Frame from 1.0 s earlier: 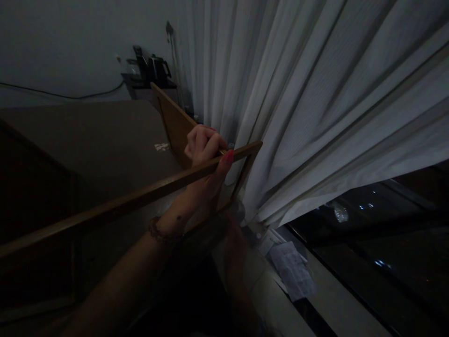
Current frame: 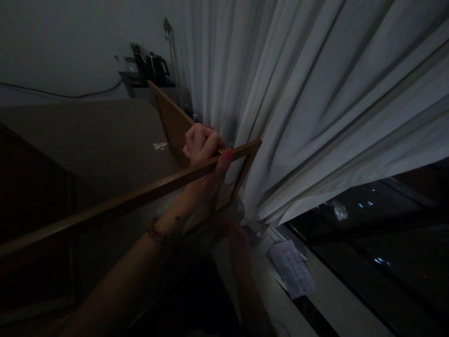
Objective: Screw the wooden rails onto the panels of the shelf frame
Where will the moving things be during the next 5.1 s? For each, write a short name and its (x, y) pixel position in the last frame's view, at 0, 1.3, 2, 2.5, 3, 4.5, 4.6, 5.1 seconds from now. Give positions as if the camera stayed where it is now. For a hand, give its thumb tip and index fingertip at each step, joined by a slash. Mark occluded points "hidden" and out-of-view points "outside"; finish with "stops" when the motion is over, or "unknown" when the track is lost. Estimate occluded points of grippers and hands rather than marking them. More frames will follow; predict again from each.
right hand: (228, 223)/(219, 225) (228, 227)/(222, 218) (230, 223)/(228, 221) (229, 226)/(220, 220) (231, 222)/(221, 219) (229, 224)/(229, 221) (230, 223)/(227, 224) (227, 224)/(220, 225)

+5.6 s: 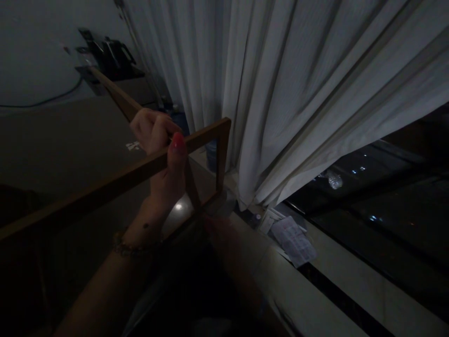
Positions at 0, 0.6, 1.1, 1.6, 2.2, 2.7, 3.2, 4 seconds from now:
right hand: (208, 227)/(204, 215) (215, 217)/(207, 209) (211, 219)/(215, 227) (215, 215)/(215, 213) (210, 230)/(206, 218) (215, 215)/(213, 205) (211, 218)/(215, 226) (210, 228)/(205, 220)

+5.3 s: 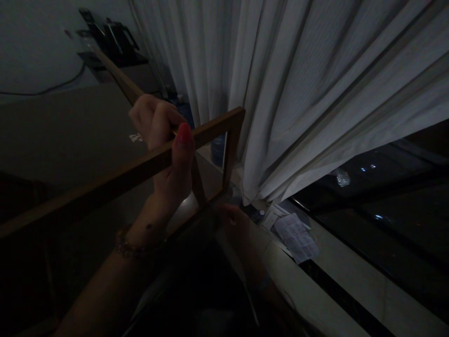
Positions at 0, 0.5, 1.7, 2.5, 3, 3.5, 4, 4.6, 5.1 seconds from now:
left hand: (182, 130)/(189, 134) (181, 131)/(190, 136) (179, 133)/(187, 136) (183, 132)/(188, 139) (177, 130)/(184, 135) (173, 131)/(182, 136) (176, 133)/(185, 137) (181, 132)/(189, 136) (181, 132)/(187, 139)
right hand: (219, 213)/(215, 212) (219, 213)/(221, 215) (220, 216)/(217, 202) (214, 225)/(209, 215) (218, 215)/(220, 206) (216, 216)/(214, 217) (216, 227)/(209, 216) (218, 216)/(214, 205) (216, 215)/(222, 220)

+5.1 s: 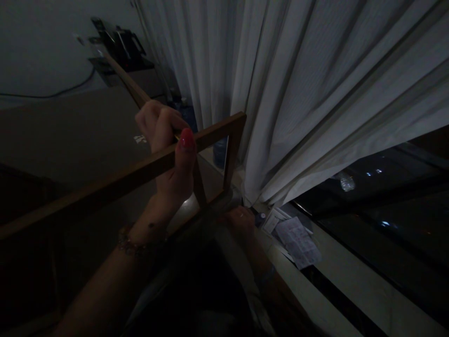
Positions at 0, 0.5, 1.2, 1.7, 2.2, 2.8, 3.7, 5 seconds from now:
small metal hex key: hidden hidden (219, 216) (241, 199) hidden hidden hidden hidden
left hand: (183, 135)/(189, 141) (185, 134)/(189, 143) (183, 135)/(189, 141) (184, 134)/(189, 140) (184, 137)/(189, 141) (182, 134)/(189, 140) (190, 134)/(194, 144) (145, 236)/(121, 217)
right hand: (217, 217)/(222, 222) (218, 212)/(217, 220) (219, 216)/(215, 214) (212, 221)/(217, 220) (209, 225)/(219, 220) (225, 215)/(218, 225) (223, 213)/(217, 220) (170, 236)/(177, 231)

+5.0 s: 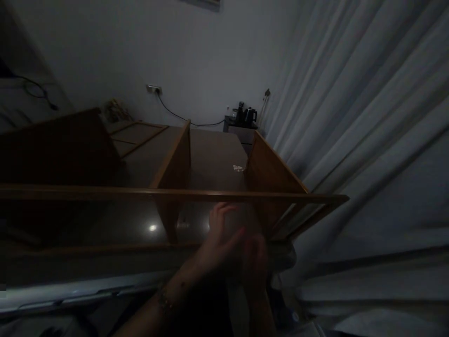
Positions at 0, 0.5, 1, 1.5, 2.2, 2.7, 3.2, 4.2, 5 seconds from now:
small metal hex key: hidden hidden hidden hidden (189, 224) (192, 219) (196, 213) hidden hidden
left hand: (240, 229)/(236, 209) (206, 247)/(207, 230) (209, 252)/(211, 255) (205, 230)/(212, 233) (199, 224)/(204, 224) unknown
right hand: (246, 242)/(244, 242) (191, 197)/(195, 197) (186, 193)/(191, 193) (214, 230)/(213, 237) (192, 212)/(195, 216) (188, 218)/(192, 215) (206, 200)/(206, 201) (350, 258)/(327, 267) (361, 187)/(335, 190)

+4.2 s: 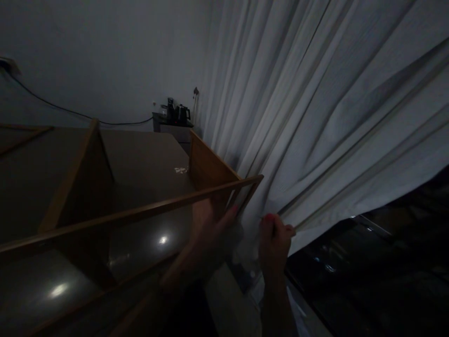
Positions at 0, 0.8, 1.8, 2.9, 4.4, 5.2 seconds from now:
small metal screw: hidden hidden (254, 172) hidden hidden (256, 188)
left hand: (234, 206)/(223, 197) (252, 192)/(240, 180) (242, 187)/(242, 179) (245, 186)/(242, 180) (243, 187)/(242, 180) (241, 185)/(242, 180)
right hand: (268, 216)/(259, 228) (268, 168)/(256, 173) (264, 172)/(253, 176) (251, 186)/(247, 194) (245, 184)/(249, 189) (258, 194)/(254, 189)

